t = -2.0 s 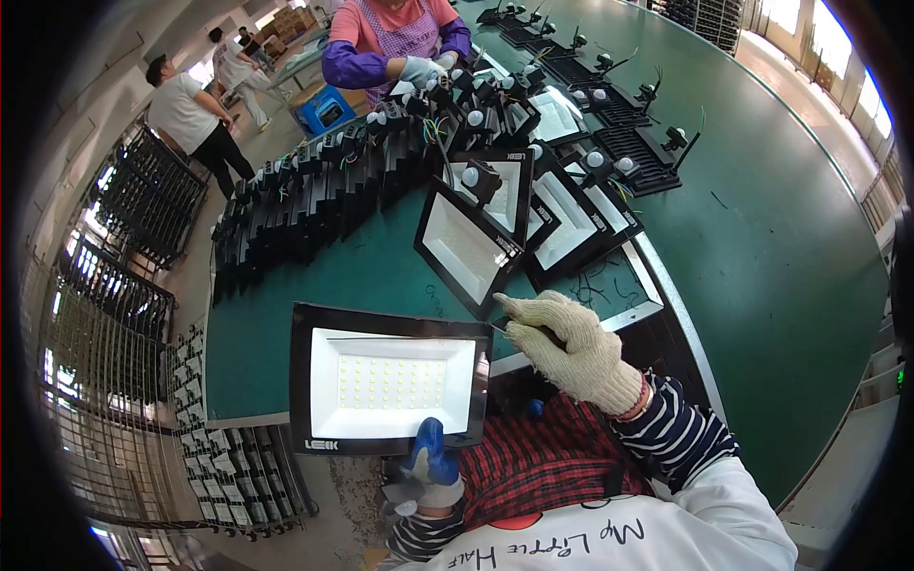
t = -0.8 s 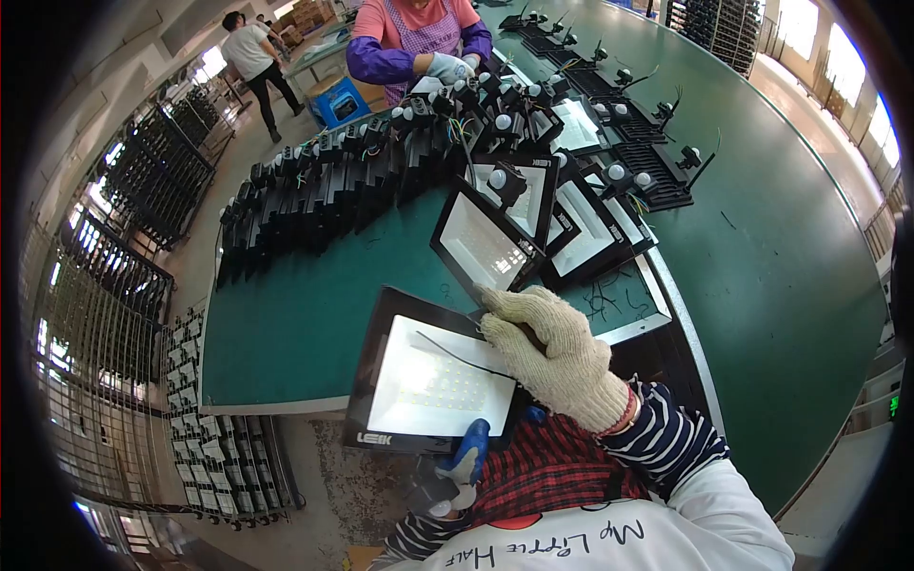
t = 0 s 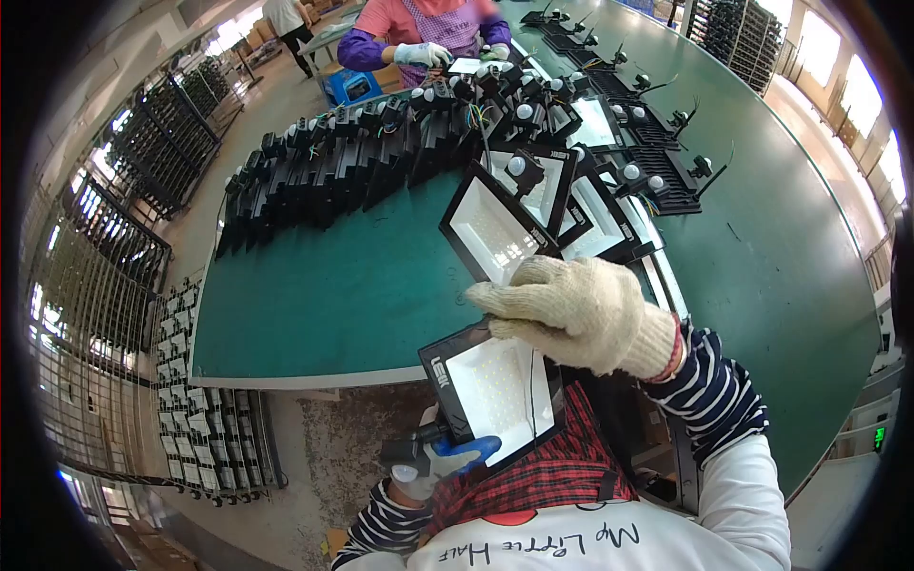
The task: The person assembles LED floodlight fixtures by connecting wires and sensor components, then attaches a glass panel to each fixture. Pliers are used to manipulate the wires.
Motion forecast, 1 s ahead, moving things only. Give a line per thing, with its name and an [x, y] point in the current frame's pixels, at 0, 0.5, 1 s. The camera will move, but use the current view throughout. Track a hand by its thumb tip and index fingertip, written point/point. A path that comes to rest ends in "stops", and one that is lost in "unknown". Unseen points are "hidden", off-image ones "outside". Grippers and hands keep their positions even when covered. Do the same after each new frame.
black LED floodlight with sensor: [496, 393] [477, 367] [416, 349]
left hand: [490, 443]/[475, 392] [463, 432]/[452, 388] [385, 406]/[392, 347]
right hand: [504, 329]/[485, 296] [457, 426]/[431, 379] [515, 333]/[504, 310]

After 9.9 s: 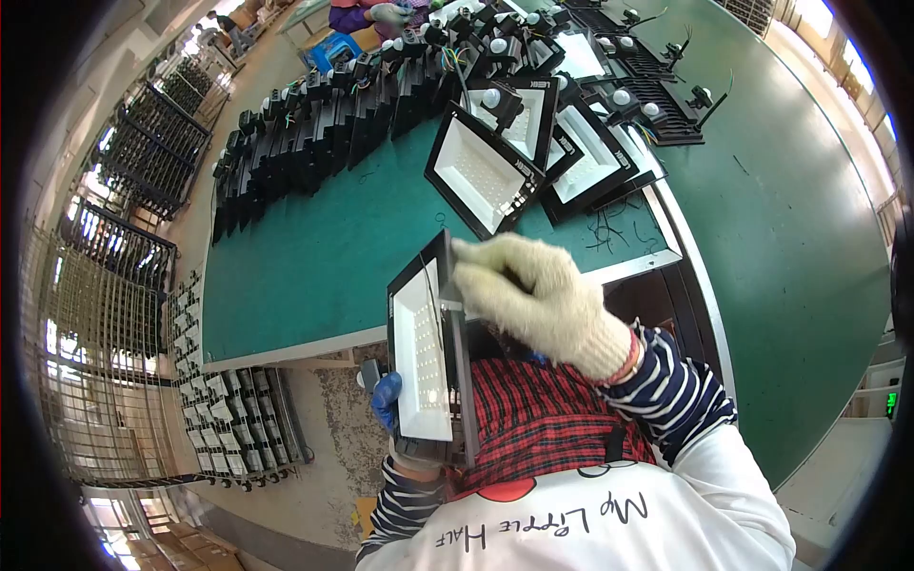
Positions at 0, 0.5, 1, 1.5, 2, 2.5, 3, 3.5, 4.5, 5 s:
black LED floodlight with sensor: [427, 351] [382, 306] [421, 310] [402, 297] [378, 329] [614, 369] [802, 242] [762, 254] [770, 259] [780, 253]
small metal utility knife: [457, 305] [571, 297] [574, 250] [525, 348] [482, 308] hidden hidden hidden [805, 251] [826, 245]
left hand: [379, 385]/[422, 333] [381, 361]/[389, 336] [395, 376]/[402, 321] [359, 345]/[374, 292] [429, 380]/[419, 356] [536, 354]/[561, 333] [738, 75]/[731, 35] [769, 190]/[774, 169] [795, 255]/[805, 224] [808, 259]/[814, 244]
right hand: [465, 286]/[463, 270] [540, 326]/[538, 302] [567, 234]/[550, 220] [532, 372]/[536, 344] [490, 322]/[518, 290] [649, 206]/[619, 231] [833, 223]/[825, 213] [790, 281]/[769, 293] [801, 237]/[800, 239] [823, 236]/[824, 228]

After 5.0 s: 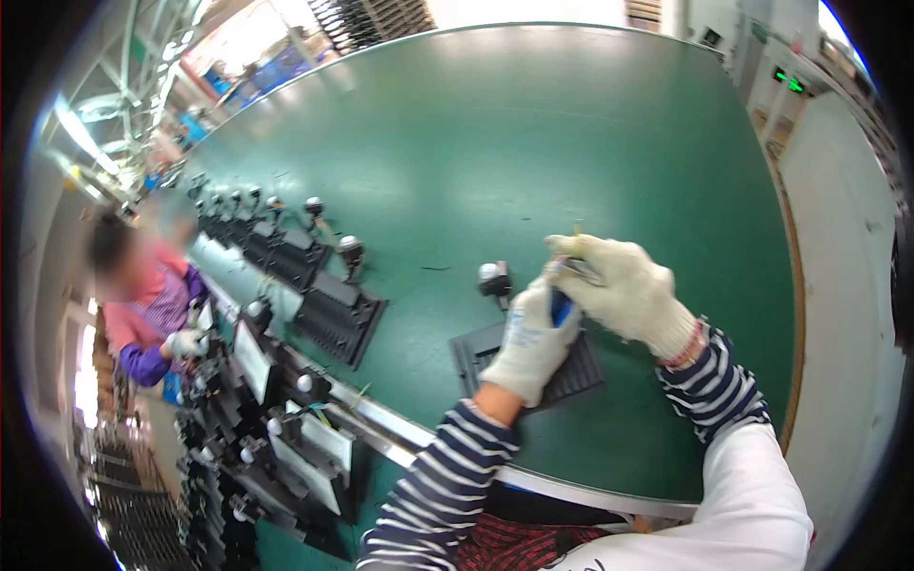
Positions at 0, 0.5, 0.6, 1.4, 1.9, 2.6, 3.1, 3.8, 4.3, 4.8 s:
black LED floodlight with sensor: [526, 365] [517, 363] [518, 366] [421, 346] [329, 298] stops
black LED floodlight with sensor: [306, 474] [306, 474] [306, 474] [306, 474] [306, 474] [329, 453] [340, 470] [422, 522] [437, 518] [454, 517]
small metal utility knife: [577, 268] [638, 259] [649, 280] hidden hidden [286, 543] [293, 553] outside outside outside
left hand: [575, 302]/[569, 268] [578, 319]/[584, 283] [568, 326]/[569, 287] outside/[318, 568] outside/[319, 562] [316, 566]/[322, 554] outside/[328, 569] outside outside outside
right hand: [559, 275]/[557, 247] [606, 251]/[586, 267] [600, 290]/[589, 278] [453, 371]/[470, 341] [344, 322]/[357, 315] [287, 555]/[274, 533] [286, 562]/[282, 549] outside/[359, 569] outside/[319, 570] outside/[321, 568]

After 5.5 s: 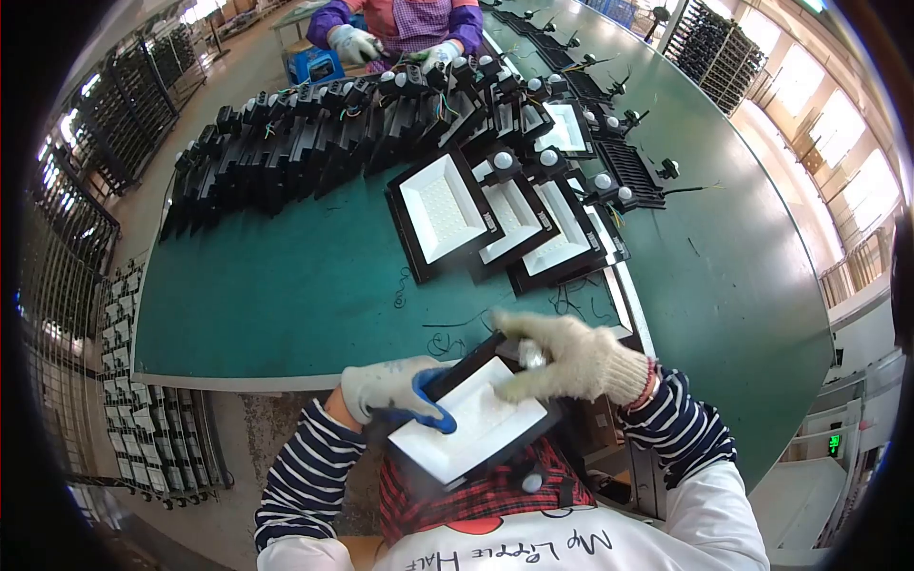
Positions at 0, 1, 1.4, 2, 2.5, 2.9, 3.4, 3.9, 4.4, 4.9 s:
black LED floodlight with sensor: [471, 420] [419, 379] [418, 387] [383, 343] [371, 341] [388, 340] [395, 341] [409, 334] [374, 348] [400, 358]
small metal utility knife: [528, 353] [529, 306] [518, 335] [483, 417] [502, 317] [486, 346] [488, 457] [504, 369] [543, 367] [513, 348]
left hand: [453, 419]/[459, 389] [395, 432]/[402, 378] [388, 444]/[397, 383] [363, 403]/[368, 356] [333, 394]/[380, 359] [347, 391]/[396, 362] [347, 394]/[392, 359] [376, 380]/[414, 359] [415, 410]/[403, 390] [439, 432]/[423, 398]
right hand: [502, 382]/[502, 327] [546, 300]/[535, 307] [531, 328]/[527, 335] [498, 434]/[499, 401] [529, 311]/[517, 317] [510, 331]/[498, 344] [510, 474]/[483, 434] [524, 357]/[515, 368] [539, 372]/[541, 352] [511, 359]/[521, 329]

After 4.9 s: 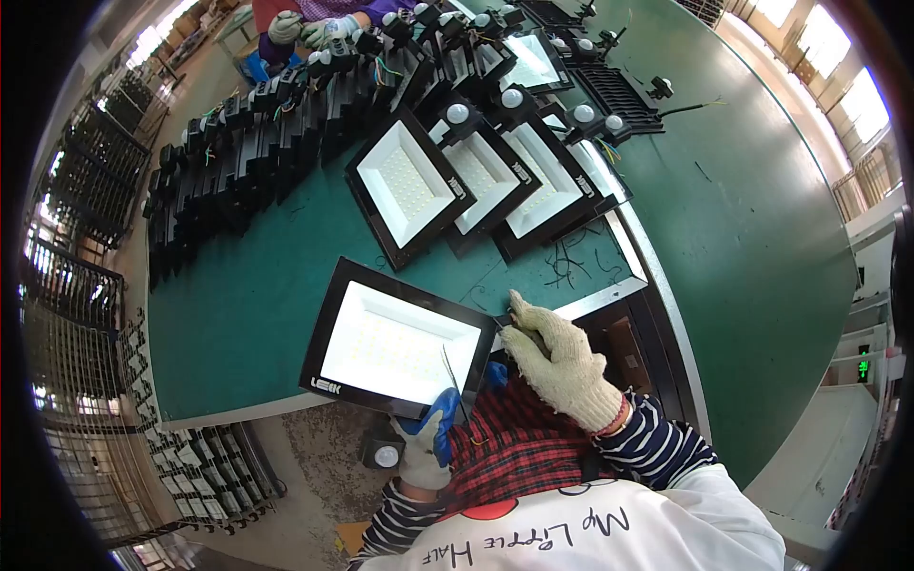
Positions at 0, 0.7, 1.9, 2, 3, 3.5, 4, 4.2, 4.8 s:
black LED floodlight with sensor: [401, 347] [407, 340] [441, 362] [442, 358] [500, 392] [512, 369] [637, 296] [647, 282] [654, 235]
small metal utility knife: [510, 327] [490, 315] [389, 299] [377, 300] [521, 301] [608, 274] [754, 224] [757, 209] [754, 248]
left hand: [449, 424]/[426, 392] [454, 444]/[448, 403] [429, 465]/[447, 438] [431, 457]/[444, 427] [460, 458]/[448, 398] [489, 443]/[473, 378] [599, 356]/[597, 296] [601, 315]/[632, 274] [627, 263]/[628, 256]
right hand: [509, 341]/[516, 302] [485, 324]/[488, 290] [402, 306]/[370, 265] [391, 312]/[362, 266] [548, 297]/[526, 261] [605, 278]/[585, 264] [773, 214]/[738, 200] [773, 202]/[744, 207] [748, 280]/[737, 249]

